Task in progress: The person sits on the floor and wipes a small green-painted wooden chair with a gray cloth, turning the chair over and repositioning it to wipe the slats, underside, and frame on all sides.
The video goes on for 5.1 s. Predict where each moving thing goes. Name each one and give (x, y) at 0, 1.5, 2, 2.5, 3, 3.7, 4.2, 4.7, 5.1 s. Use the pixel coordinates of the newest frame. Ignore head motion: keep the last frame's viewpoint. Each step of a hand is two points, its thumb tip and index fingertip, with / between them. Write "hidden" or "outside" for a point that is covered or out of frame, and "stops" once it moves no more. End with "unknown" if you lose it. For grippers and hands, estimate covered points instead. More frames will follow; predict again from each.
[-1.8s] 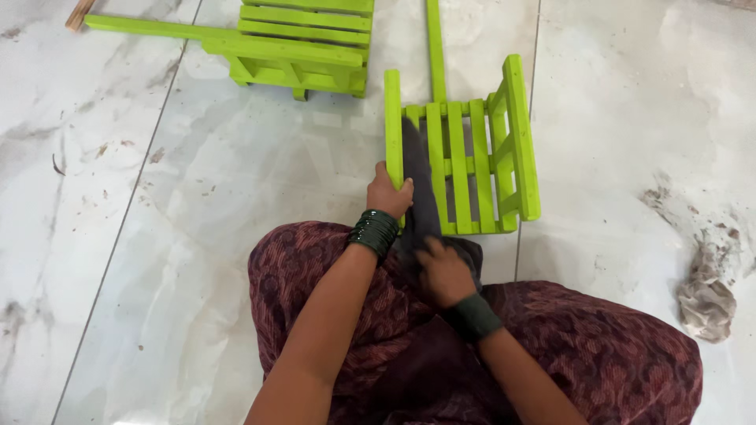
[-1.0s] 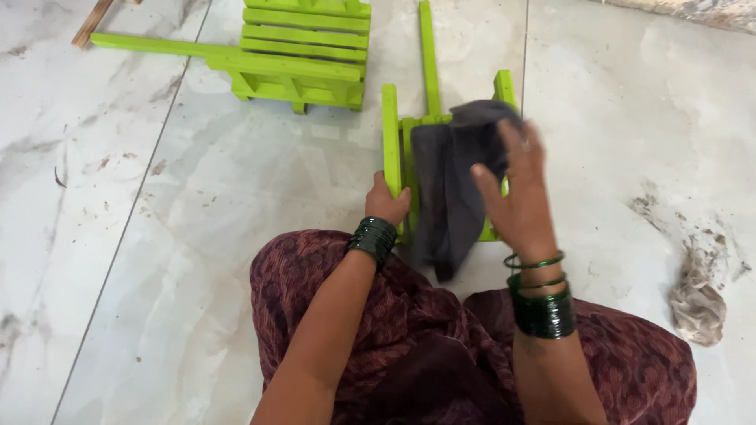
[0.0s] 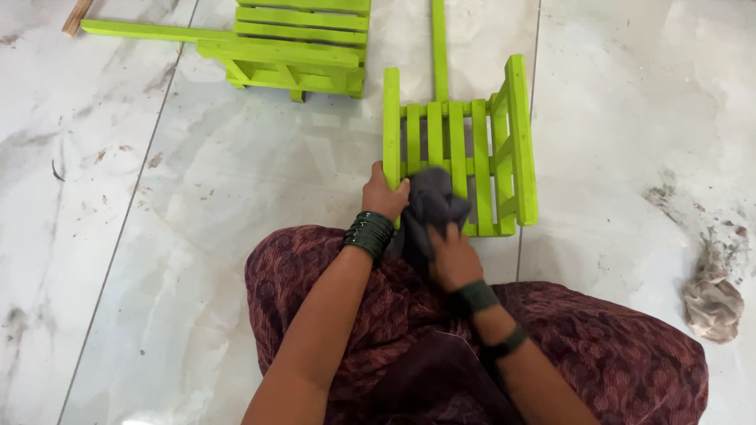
dark gray cloth: (433, 215) (428, 210) (469, 173) (448, 154) (453, 157) (445, 247) (435, 134) (440, 180) (435, 233)
right hand: (434, 264)/(429, 226) (436, 254)/(423, 223) (507, 182)/(497, 138) (427, 142)/(456, 91) (437, 192)/(441, 141) (455, 272)/(443, 218) (427, 159)/(424, 108) (427, 216)/(419, 176) (441, 273)/(422, 234)

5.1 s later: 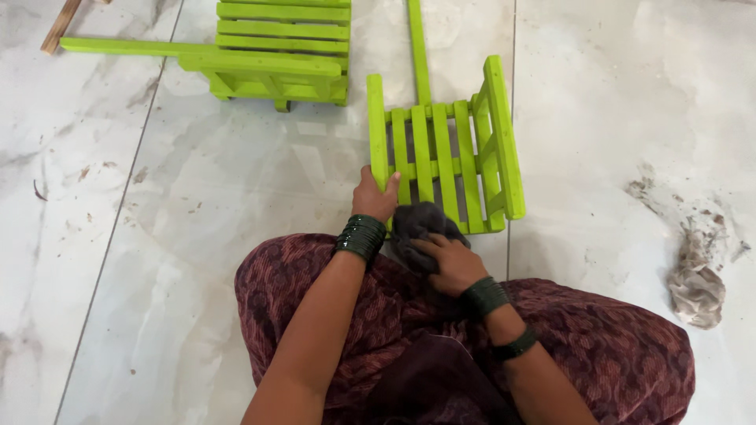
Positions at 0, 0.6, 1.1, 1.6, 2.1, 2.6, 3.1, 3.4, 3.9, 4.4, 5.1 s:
dark gray cloth: (425, 236) (453, 141) (443, 215) (439, 254) (404, 177) (416, 228) (409, 240) (399, 242) (431, 243) (478, 234) (409, 263)
left hand: (397, 175)/(379, 173) (403, 178)/(379, 170) (402, 176)/(379, 168) (403, 172)/(379, 162) (383, 165)/(375, 164) (373, 165)/(374, 171) stops
right hand: (434, 275)/(413, 238) (445, 157)/(442, 113) (438, 252)/(432, 210) (459, 271)/(452, 222) (407, 197)/(409, 154) (423, 244)/(432, 195) (419, 283)/(401, 239) (391, 283)/(378, 241) (453, 249)/(450, 234) (494, 239)/(501, 222) (415, 270)/(416, 233)

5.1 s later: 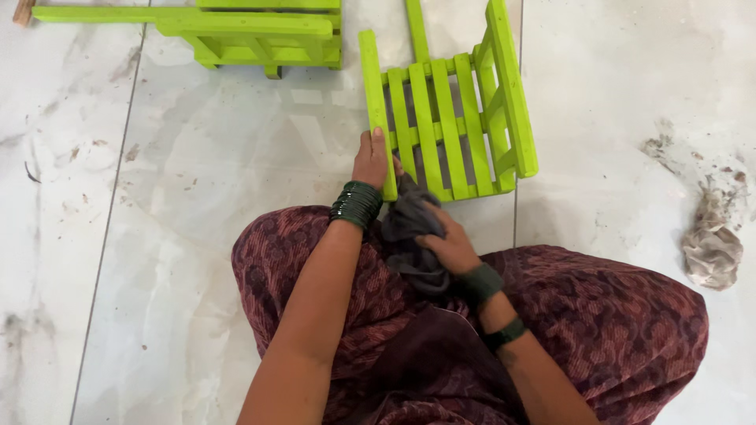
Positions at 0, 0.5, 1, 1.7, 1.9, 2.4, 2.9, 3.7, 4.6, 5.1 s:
small green slatted wooden chair: (446, 124) (447, 123) (448, 124) (448, 120) (452, 123) (448, 121) (447, 122) (461, 139) stops
dark gray cloth: (413, 234) (404, 232) (484, 220) (428, 204) (452, 204) (492, 216) (503, 159) (483, 253) (412, 84) (425, 119)
left hand: (377, 130)/(384, 135) (377, 129)/(380, 135) (382, 129)/(384, 137) (384, 128)/(381, 134) (387, 131)/(386, 138) (388, 130)/(385, 136) (400, 134)/(391, 140) (404, 135)/(387, 123) (406, 166)/(389, 129) (401, 164)/(387, 128)
right hand: (420, 240)/(420, 203) (403, 213)/(397, 194) (516, 217)/(499, 207) (429, 223)/(442, 185) (482, 231)/(495, 191) (580, 210)/(570, 208) (504, 144)/(537, 107) (477, 260)/(498, 239) (419, 87)/(400, 65) (438, 122)/(447, 93)

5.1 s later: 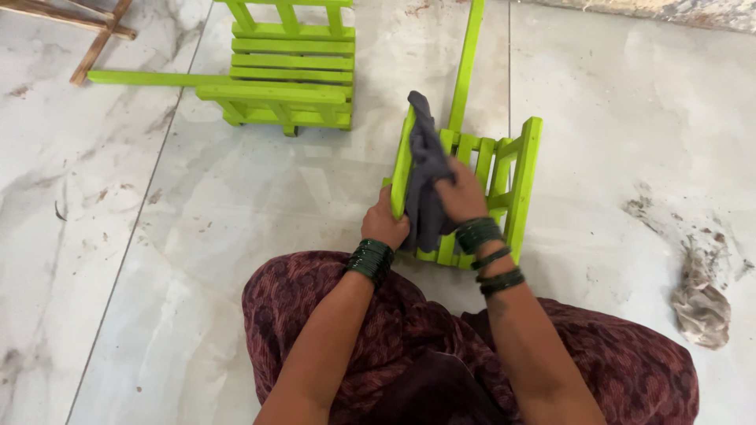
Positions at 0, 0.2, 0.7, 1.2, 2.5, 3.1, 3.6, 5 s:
dark gray cloth: (425, 175) (471, 127) (452, 182) (442, 261) (431, 250) (451, 170) (430, 281) (497, 317)
left hand: (402, 214)/(390, 181) (407, 216)/(390, 184) (411, 215)/(395, 185) (412, 210)/(395, 182) (400, 209)/(385, 189) (400, 208)/(384, 188) (402, 205)/(385, 187) (392, 201)/(387, 173)
right hand: (437, 177)/(445, 152) (519, 116)/(534, 95) (423, 231)/(415, 212) (440, 279)/(421, 259) (432, 297)/(419, 268) (446, 220)/(445, 181) (445, 321)/(433, 298) (519, 316)/(508, 273)

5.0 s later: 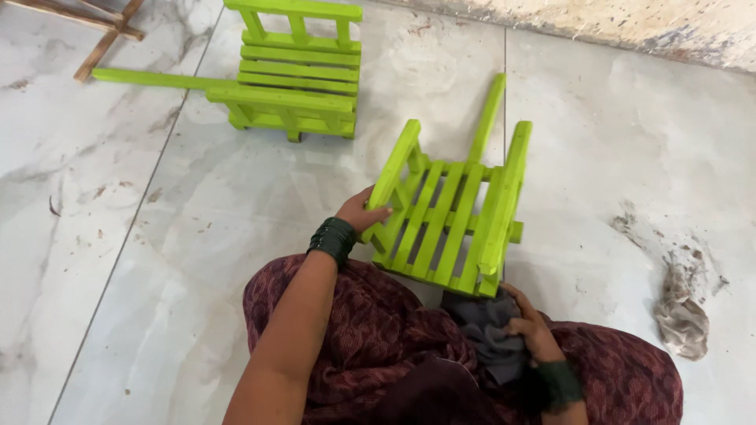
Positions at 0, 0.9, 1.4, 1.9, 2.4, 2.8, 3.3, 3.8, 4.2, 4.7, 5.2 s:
small green slatted wooden chair: (446, 215) (442, 194) (426, 163) (410, 149) (416, 161) (420, 166) (425, 163) (430, 163) stops
dark gray cloth: (488, 328) (419, 326) (390, 278) (397, 259) (511, 263) (439, 267) (455, 272) (484, 278) (494, 282) (474, 265) (446, 263)
left hand: (388, 210)/(383, 183) (398, 217)/(395, 211) (358, 218)/(370, 204) (384, 219)/(369, 198) (367, 229)/(367, 215) (375, 230)/(375, 212) (375, 230)/(375, 216) (377, 229)/(375, 217) stops
right hand: (509, 327)/(499, 285) (441, 328)/(430, 269) (409, 276)/(409, 218) (415, 266)/(428, 213) (521, 275)/(557, 236) (443, 296)/(458, 255) (500, 273)/(493, 270) (569, 268)/(572, 253) (562, 284)/(563, 282) (491, 259)/(495, 229) (407, 252)/(425, 205)

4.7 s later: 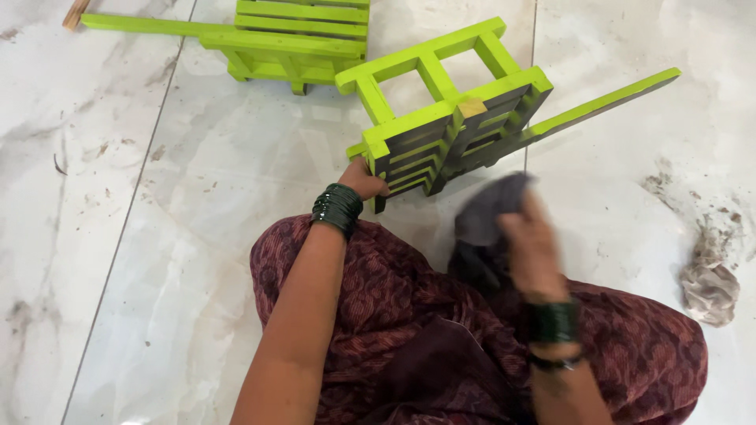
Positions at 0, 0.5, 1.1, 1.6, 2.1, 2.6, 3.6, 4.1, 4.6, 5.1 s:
dark gray cloth: (488, 227) (459, 225) (444, 222) (443, 230) (445, 233) (442, 232) (447, 235) (450, 229) (445, 241) (431, 232)
left hand: (387, 189)/(386, 176) (391, 194)/(388, 180) (391, 196)/(392, 183) (399, 198)/(400, 185) (395, 200)/(395, 187) (395, 198)/(396, 184) stops
right hand: (507, 221)/(513, 190) (419, 212)/(439, 164) (404, 218)/(399, 174) (422, 223)/(443, 183) (426, 217)/(434, 171) (394, 230)/(400, 183) (406, 215)/(419, 183) (418, 222)/(405, 192) (416, 221)/(424, 202) (433, 178)/(434, 182)

